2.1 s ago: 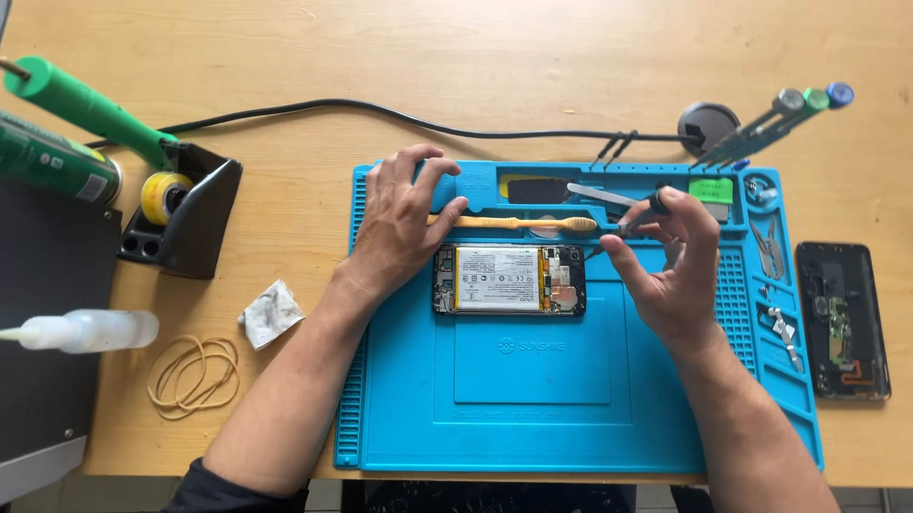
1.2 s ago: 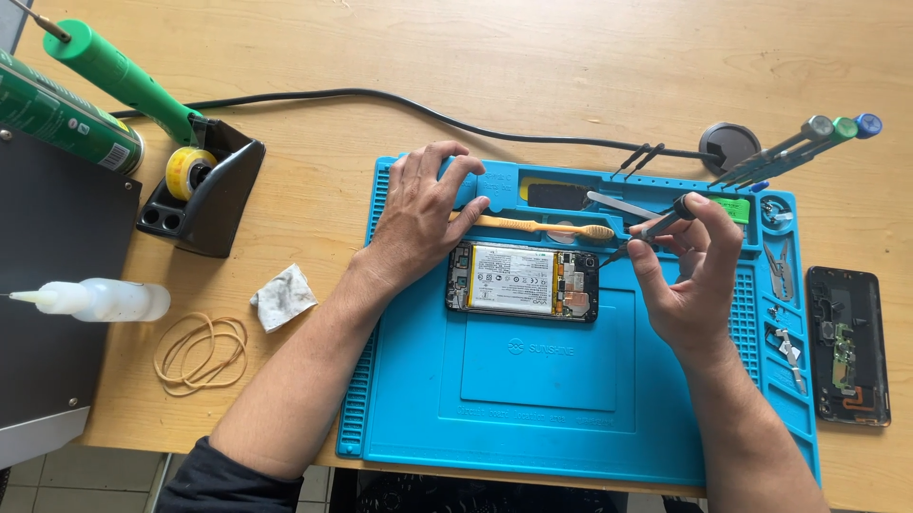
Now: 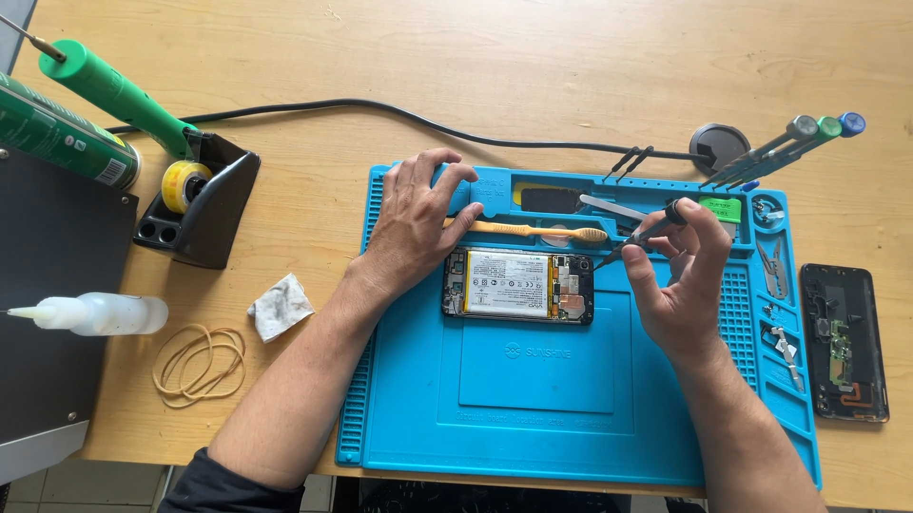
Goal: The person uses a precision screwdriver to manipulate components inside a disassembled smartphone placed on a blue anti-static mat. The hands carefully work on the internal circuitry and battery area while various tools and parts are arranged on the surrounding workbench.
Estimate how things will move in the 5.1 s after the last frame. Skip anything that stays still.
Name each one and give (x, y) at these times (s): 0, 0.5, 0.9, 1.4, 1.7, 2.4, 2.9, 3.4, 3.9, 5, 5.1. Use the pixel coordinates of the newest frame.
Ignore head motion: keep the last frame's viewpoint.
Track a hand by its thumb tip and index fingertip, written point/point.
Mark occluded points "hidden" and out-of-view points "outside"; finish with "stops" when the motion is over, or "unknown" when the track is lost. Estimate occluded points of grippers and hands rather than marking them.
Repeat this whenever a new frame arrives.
right hand: (628, 250)/(686, 201) (620, 248)/(686, 199) (619, 248)/(685, 199) (619, 248)/(678, 194) (624, 245)/(677, 193) (627, 248)/(691, 201) (625, 247)/(672, 209) (619, 254)/(674, 216) (640, 242)/(676, 202) (633, 243)/(691, 191) (629, 250)/(687, 199)

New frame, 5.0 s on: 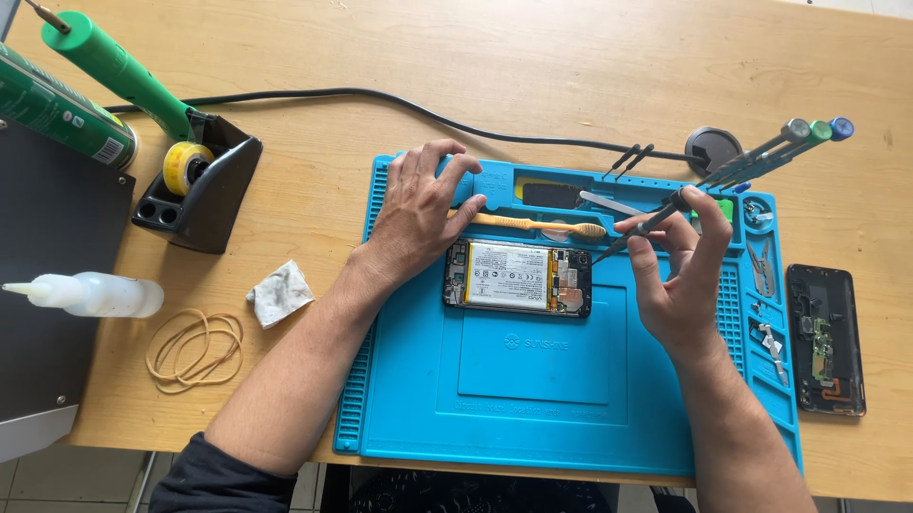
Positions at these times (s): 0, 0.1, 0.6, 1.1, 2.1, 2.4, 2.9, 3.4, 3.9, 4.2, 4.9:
right hand: (632, 238)/(691, 187) (628, 245)/(686, 195) (629, 242)/(688, 190) (619, 246)/(693, 195) (612, 252)/(684, 203) (612, 255)/(676, 198) (616, 257)/(686, 205) (620, 252)/(688, 196) (618, 252)/(687, 200) (610, 257)/(686, 199) (616, 252)/(687, 201)

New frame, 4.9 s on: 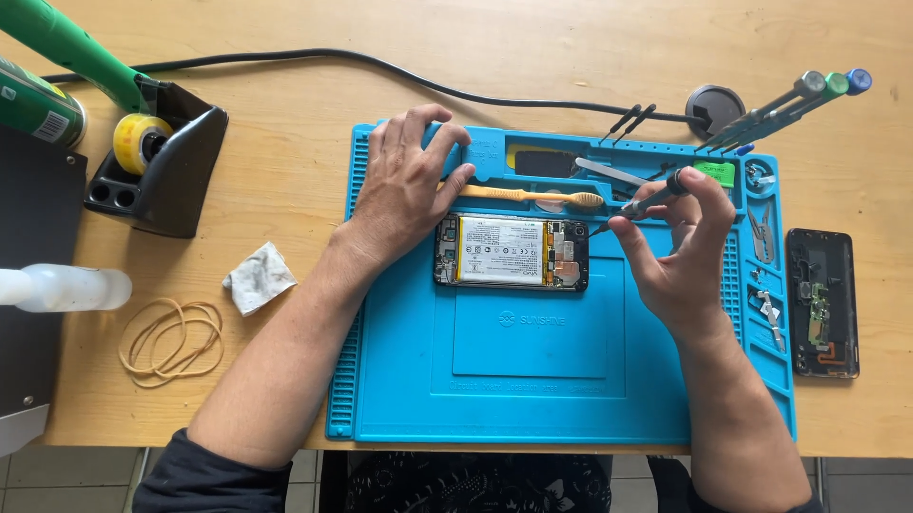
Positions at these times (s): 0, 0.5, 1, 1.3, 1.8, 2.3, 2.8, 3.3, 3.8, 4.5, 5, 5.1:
dark precision screwdriver: (643, 202) (645, 205) (644, 201) (643, 199) (645, 197) (739, 184) (907, 203) (875, 207) outside (649, 246) (640, 242) (639, 240)
right hand: (614, 222)/(691, 166) (613, 225)/(696, 168) (623, 221)/(694, 160) (620, 216)/(697, 153) (628, 220)/(685, 165) (693, 199)/(846, 144) (862, 203)/(912, 212) (841, 214)/(860, 223) (907, 199)/outside (615, 264)/(691, 230) (608, 259)/(691, 211) (605, 257)/(686, 209)

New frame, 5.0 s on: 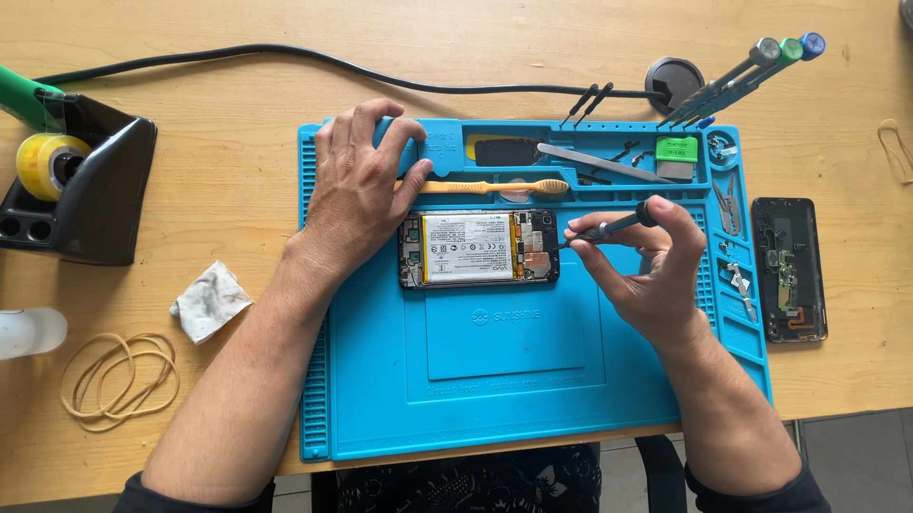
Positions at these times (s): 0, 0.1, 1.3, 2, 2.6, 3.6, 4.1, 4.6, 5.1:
right hand: (578, 246)/(656, 193) (575, 245)/(650, 191) (578, 246)/(625, 203) (594, 247)/(648, 198) (593, 233)/(642, 193) (592, 236)/(649, 197) (611, 228)/(643, 184) (585, 240)/(643, 188) (574, 239)/(639, 190)

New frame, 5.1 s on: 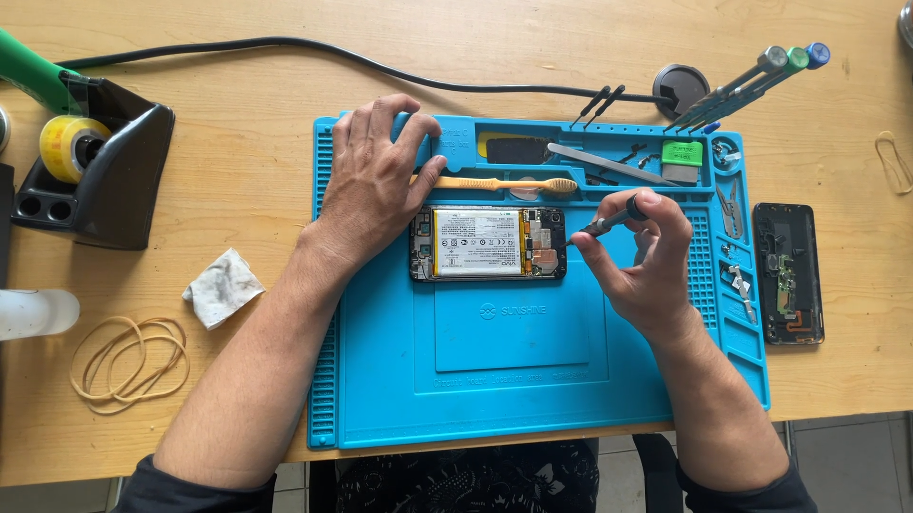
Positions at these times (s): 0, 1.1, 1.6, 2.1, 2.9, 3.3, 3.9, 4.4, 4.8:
right hand: (582, 237)/(648, 189) (582, 234)/(649, 176) (584, 234)/(648, 174) (592, 237)/(655, 179) (633, 222)/(664, 174) (594, 229)/(662, 172) (639, 225)/(660, 176) (588, 232)/(651, 179) (625, 225)/(644, 186)

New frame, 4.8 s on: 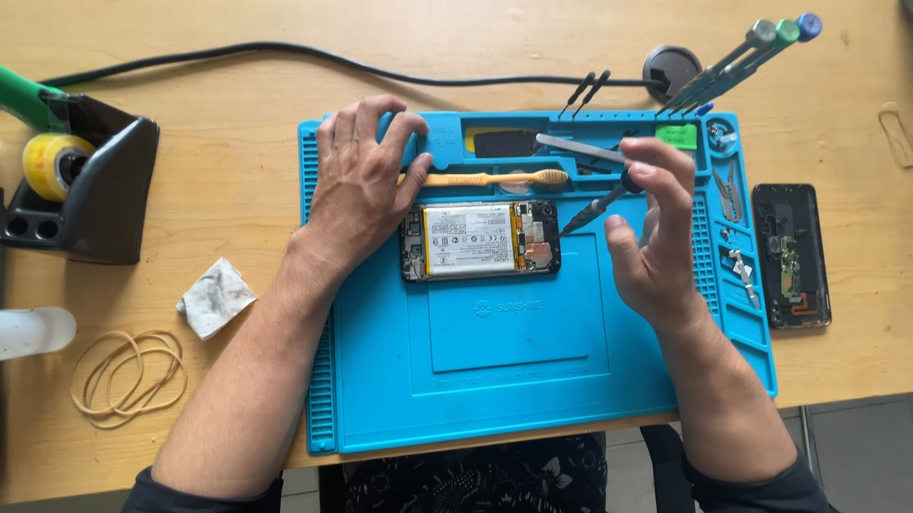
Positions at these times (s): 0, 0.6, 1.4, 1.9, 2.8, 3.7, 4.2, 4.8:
dark precision screwdriver: (599, 207) (595, 212) (601, 206) (600, 202) (824, 147) (706, 185) (635, 214) (597, 228)
right hand: (617, 215)/(631, 173) (614, 217)/(628, 186) (604, 213)/(642, 173) (585, 224)/(640, 169) (792, 156)/(806, 153) (679, 194)/(681, 181) (608, 223)/(712, 168) (567, 247)/(632, 184)

